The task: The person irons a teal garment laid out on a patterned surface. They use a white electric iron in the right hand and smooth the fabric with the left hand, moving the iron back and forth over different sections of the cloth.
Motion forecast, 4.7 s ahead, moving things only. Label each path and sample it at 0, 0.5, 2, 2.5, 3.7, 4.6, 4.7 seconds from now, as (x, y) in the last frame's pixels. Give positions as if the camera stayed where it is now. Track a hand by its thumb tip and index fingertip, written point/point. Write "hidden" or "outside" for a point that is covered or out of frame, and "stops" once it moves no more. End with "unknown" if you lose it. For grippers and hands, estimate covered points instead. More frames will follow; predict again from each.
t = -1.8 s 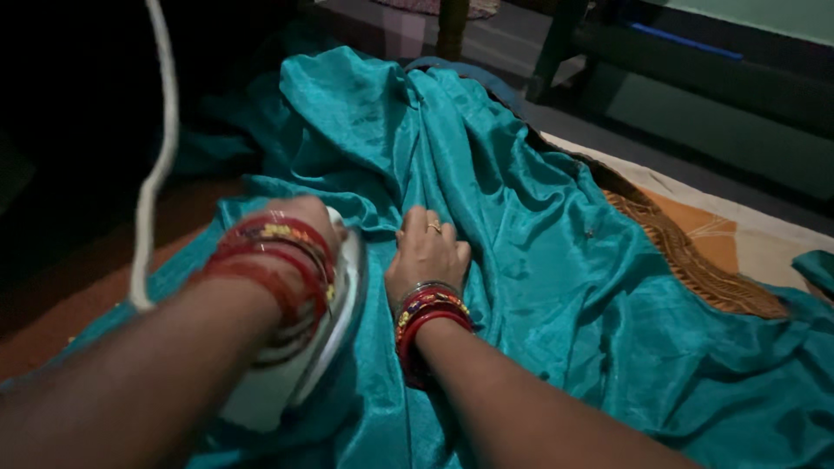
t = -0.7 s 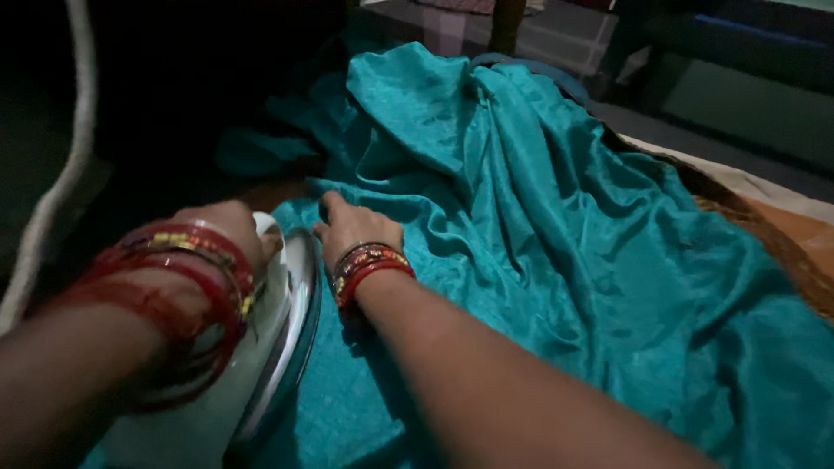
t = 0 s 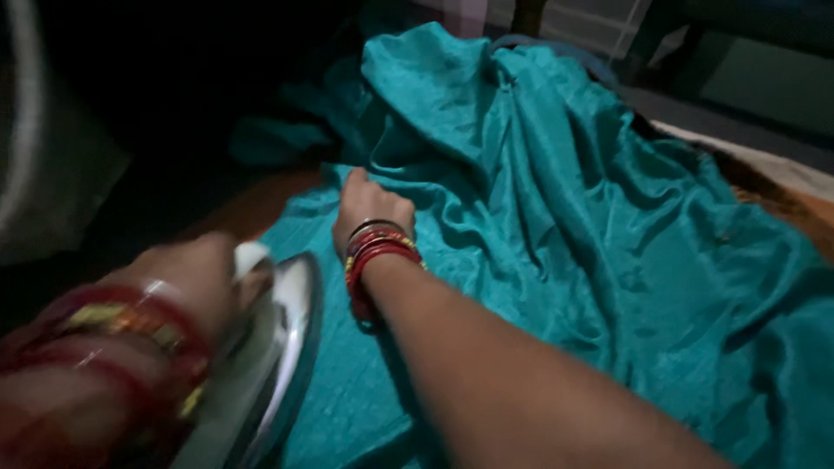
white electric iron: (245, 378) (244, 315) (407, 429) (398, 337) (328, 315) (332, 411) (336, 355)
left hand: (264, 280)/(230, 267) (282, 210)/(252, 212) (475, 345)/(419, 342) (462, 256)/(410, 246) (353, 204)/(310, 231) (361, 335)/(322, 343) (370, 275)/(337, 278)
right hand: (352, 212)/(360, 189) (359, 200)/(371, 170) (537, 339)/(529, 272) (534, 332)/(521, 284) (508, 337)/(485, 290) (509, 321)/(496, 280) (508, 319)/(502, 278)

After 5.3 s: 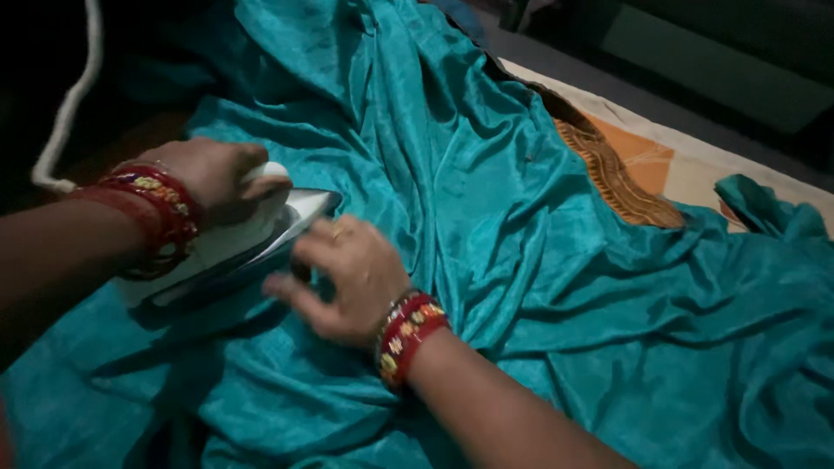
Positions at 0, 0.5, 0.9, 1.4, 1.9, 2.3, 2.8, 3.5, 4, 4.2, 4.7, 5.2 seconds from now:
white electric iron: (235, 241) (237, 284) (229, 311) (249, 278) (264, 364) (241, 238) (181, 286) (77, 302) (52, 293) (95, 321) (166, 221) (103, 237)
left hand: (265, 196)/(257, 168) (288, 234)/(265, 214) (284, 264)/(264, 245) (305, 233)/(291, 203) (309, 336)/(289, 322) (278, 164)/(246, 169) (204, 194)/(174, 198) (82, 202)/(42, 216) (64, 195)/(25, 214) (111, 233)/(82, 239) (184, 133)/(150, 146) (102, 139)/(80, 177)
right hand: (281, 292)/(308, 279) (306, 409)/(303, 391) (299, 434)/(262, 416) outside/(265, 447) outside (310, 275)/(317, 267) (242, 263)/(270, 212) (241, 265)/(268, 214) (239, 266)/(266, 217) (243, 268)/(267, 219) (242, 263)/(266, 214) (244, 259)/(268, 211)

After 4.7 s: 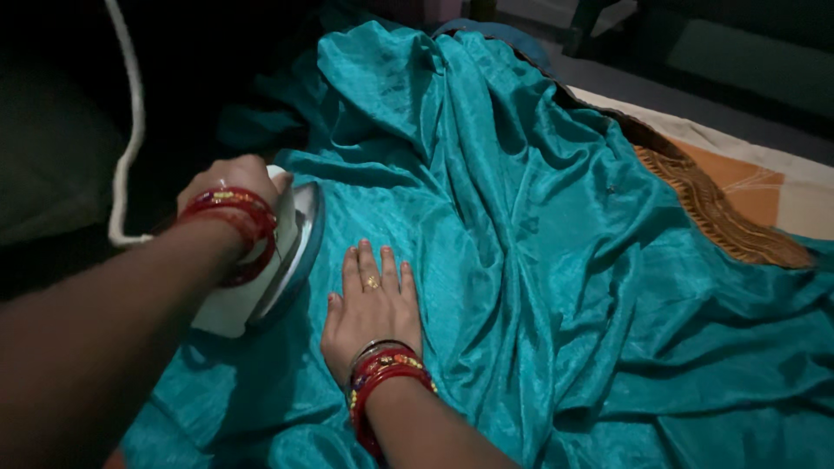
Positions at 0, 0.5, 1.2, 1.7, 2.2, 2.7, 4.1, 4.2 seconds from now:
white electric iron: (267, 254) (216, 270) (261, 327) (286, 267) (343, 366) (349, 265) (361, 248) (347, 258)
left hand: (286, 172)/(256, 185) (220, 181)/(199, 215) (278, 233)/(248, 242) (318, 196)/(290, 194) (381, 338)/(355, 325) (387, 201)/(361, 201) (392, 176)/(364, 181) (378, 180)/(349, 187)
right hand: (335, 297)/(357, 247) (337, 293)/(358, 245) (348, 295)/(362, 249) (370, 294)/(379, 245) (457, 297)/(452, 255) (461, 254)/(486, 240) (414, 253)/(427, 198) (411, 257)/(418, 208)

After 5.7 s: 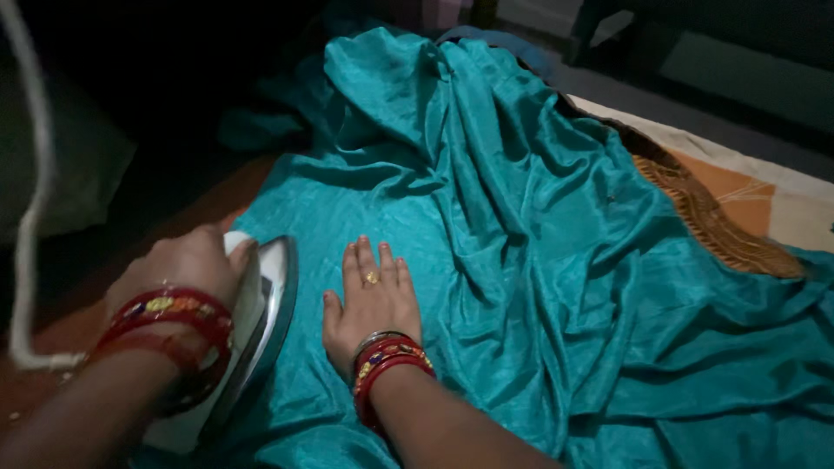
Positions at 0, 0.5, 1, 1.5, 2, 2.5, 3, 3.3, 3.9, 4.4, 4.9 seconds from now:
white electric iron: (235, 339) (248, 263) (256, 324) (272, 286) (274, 309) (306, 385) (341, 260) (346, 260) (336, 360) (332, 255) (246, 335)
left hand: (244, 247)/(217, 256) (256, 179)/(224, 200) (277, 230)/(242, 239) (285, 206)/(257, 219) (301, 228)/(272, 233) (344, 316)/(310, 313) (377, 190)/(347, 192) (376, 193)/(349, 195) (369, 269)/(337, 267) (340, 185)/(321, 197) (252, 242)/(224, 263)
right hand: (329, 293)/(356, 244) (328, 293)/(353, 244) (333, 293)/(356, 243) (341, 294)/(357, 247) (353, 312)/(372, 260) (397, 336)/(410, 285) (404, 340)/(420, 288) (406, 337)/(421, 290) (404, 340)/(418, 288) (397, 330)/(417, 282) (358, 355)/(360, 299)

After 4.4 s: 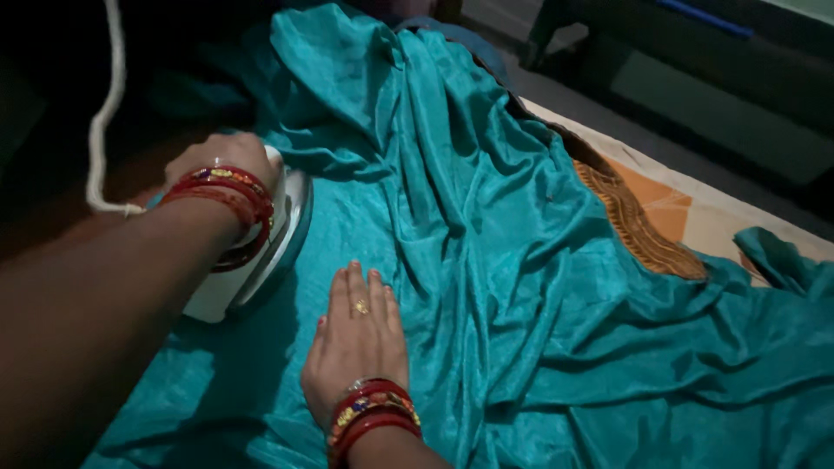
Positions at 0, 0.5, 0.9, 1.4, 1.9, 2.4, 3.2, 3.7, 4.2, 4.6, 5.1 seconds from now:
white electric iron: (254, 234) (139, 318) (133, 326) (168, 220) (167, 274) (190, 371) (284, 237) (257, 300) (244, 291) (240, 233) (158, 248)
left hand: (264, 158)/(244, 171) (149, 214)/(117, 236) (133, 226)/(103, 253) (167, 132)/(142, 148) (158, 172)/(151, 195) (216, 278)/(185, 284) (310, 162)/(279, 173) (278, 203)/(256, 217) (255, 200)/(235, 224) (241, 151)/(231, 164) (156, 153)/(133, 186)
right hand: (318, 316)/(343, 266) (271, 341)/(278, 282) (252, 349)/(253, 287) (248, 293)/(252, 239) (254, 305)/(257, 252) (284, 367)/(308, 300) (312, 344)/(336, 275) (307, 325)/(328, 265) (310, 321)/(329, 262) stops

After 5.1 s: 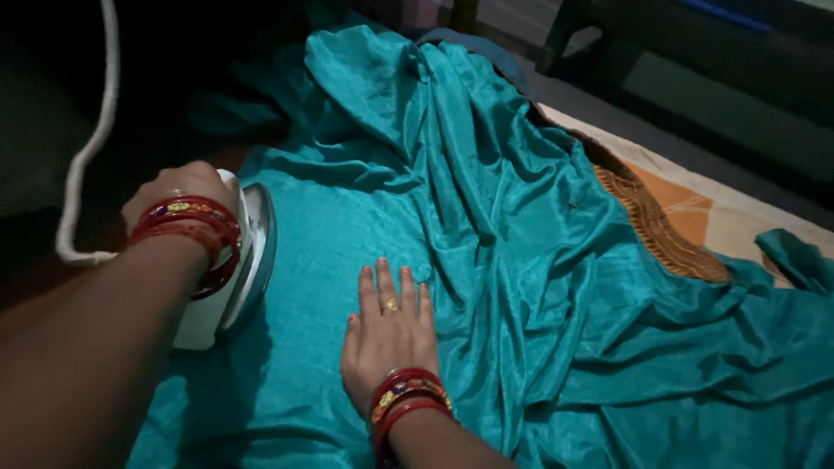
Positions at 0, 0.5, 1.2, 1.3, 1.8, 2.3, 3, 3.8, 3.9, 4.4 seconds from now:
white electric iron: (224, 261) (169, 348) (280, 296) (278, 271) (264, 326) (265, 362) (260, 317) (10, 379) (18, 370) (49, 324)
left hand: (224, 180)/(203, 207) (188, 253)/(160, 278) (303, 211)/(276, 216) (302, 197)/(275, 202) (306, 274)/(281, 266) (286, 333)/(287, 299) (301, 268)/(292, 246) (67, 279)/(20, 289) (69, 278)/(20, 281) (235, 329)/(193, 282)
right hand: (352, 319)/(371, 269) (348, 321)/(367, 272) (354, 322)/(369, 273) (358, 319)/(371, 271) (373, 314)/(380, 262) (374, 304)/(382, 267) (350, 310)/(369, 267) (261, 366)/(281, 343) (268, 363)/(283, 343) (278, 384)/(312, 338)

